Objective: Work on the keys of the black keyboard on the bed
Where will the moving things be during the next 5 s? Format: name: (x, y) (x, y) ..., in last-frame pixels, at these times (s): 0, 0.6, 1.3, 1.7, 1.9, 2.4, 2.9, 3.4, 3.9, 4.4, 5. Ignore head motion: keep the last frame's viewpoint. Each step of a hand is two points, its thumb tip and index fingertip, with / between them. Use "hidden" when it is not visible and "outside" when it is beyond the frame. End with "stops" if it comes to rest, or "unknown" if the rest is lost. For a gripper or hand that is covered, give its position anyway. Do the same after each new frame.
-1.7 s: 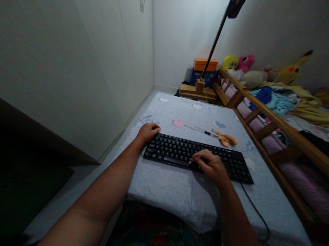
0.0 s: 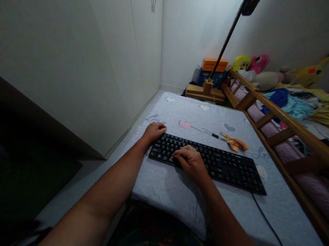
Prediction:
small cotton swab: (175, 158) (172, 159) (174, 162) (179, 164) (185, 166) (194, 168) (199, 170) (200, 165) (200, 167) (199, 168) (200, 166)
right hand: (177, 155)/(172, 156) (174, 159)/(169, 159) (178, 160)/(173, 162) (184, 162)/(179, 165) (189, 164)/(184, 165) (200, 167)/(195, 168) (204, 168)/(200, 168) (205, 165)/(200, 165) (205, 166)/(201, 166) (205, 167)/(201, 167) (206, 164)/(202, 164)

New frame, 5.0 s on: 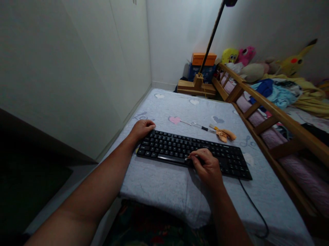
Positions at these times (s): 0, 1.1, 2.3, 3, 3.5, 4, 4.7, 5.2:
small cotton swab: (188, 159) (189, 159) (194, 160) (193, 165) (189, 164) (194, 165) (194, 164) (195, 160)
right hand: (193, 157)/(189, 157) (195, 157)/(190, 157) (199, 159)/(195, 159) (198, 162)/(193, 163) (195, 163)/(190, 163) (199, 161)/(196, 164) (199, 161)/(195, 162) (200, 159)/(196, 158)

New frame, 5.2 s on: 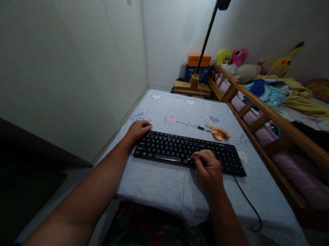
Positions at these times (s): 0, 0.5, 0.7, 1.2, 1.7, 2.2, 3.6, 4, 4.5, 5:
small cotton swab: (191, 159) (194, 160) (191, 159) (196, 160) (196, 162) (196, 165) (196, 162) (196, 160) (196, 160) (202, 161)
right hand: (196, 157)/(193, 157) (199, 157)/(196, 157) (196, 157)/(193, 157) (201, 158)/(198, 157) (201, 162)/(197, 162) (201, 164)/(197, 165) (201, 162)/(198, 161) (202, 160)/(199, 160) (201, 160)/(198, 160) (207, 160)/(205, 160)

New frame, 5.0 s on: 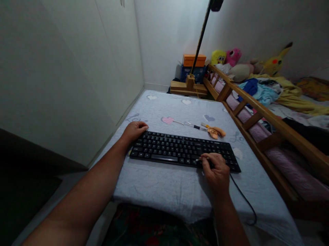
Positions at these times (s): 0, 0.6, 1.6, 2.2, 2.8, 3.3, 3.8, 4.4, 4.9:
small cotton swab: (199, 159) (199, 161) (199, 163) (199, 165) (195, 165) (202, 161) (202, 159) (201, 159) (205, 161)
right hand: (204, 158)/(201, 158) (204, 161)/(200, 161) (205, 162)/(201, 163) (204, 164)/(200, 165) (201, 164)/(198, 165) (204, 162)/(202, 162) (206, 160)/(204, 160) (205, 160)/(203, 159) (210, 160)/(207, 159)

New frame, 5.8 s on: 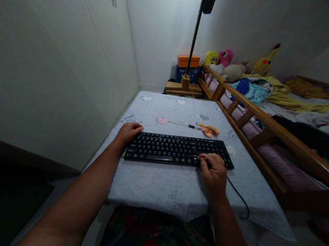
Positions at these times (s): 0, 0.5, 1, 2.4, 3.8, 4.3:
small cotton swab: (198, 158) (200, 159) (201, 160) (199, 164) (198, 165) (203, 160)
right hand: (202, 158)/(199, 157) (204, 159)/(202, 159) (205, 162)/(202, 160) (202, 164)/(200, 164) (204, 164)/(201, 164) (208, 162)/(205, 160)

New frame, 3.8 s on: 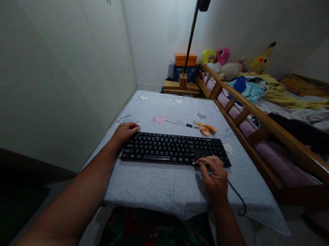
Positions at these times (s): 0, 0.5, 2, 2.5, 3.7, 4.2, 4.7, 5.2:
small cotton swab: (196, 163) (201, 158) (200, 160) (201, 158) (206, 163) (203, 164) (206, 163) (210, 164)
right hand: (201, 162)/(198, 163) (206, 160)/(203, 159) (203, 161)/(202, 163) (203, 161)/(201, 160) (210, 166)/(208, 166) (208, 166)/(205, 167) (210, 165)/(208, 166) (214, 165)/(212, 166)

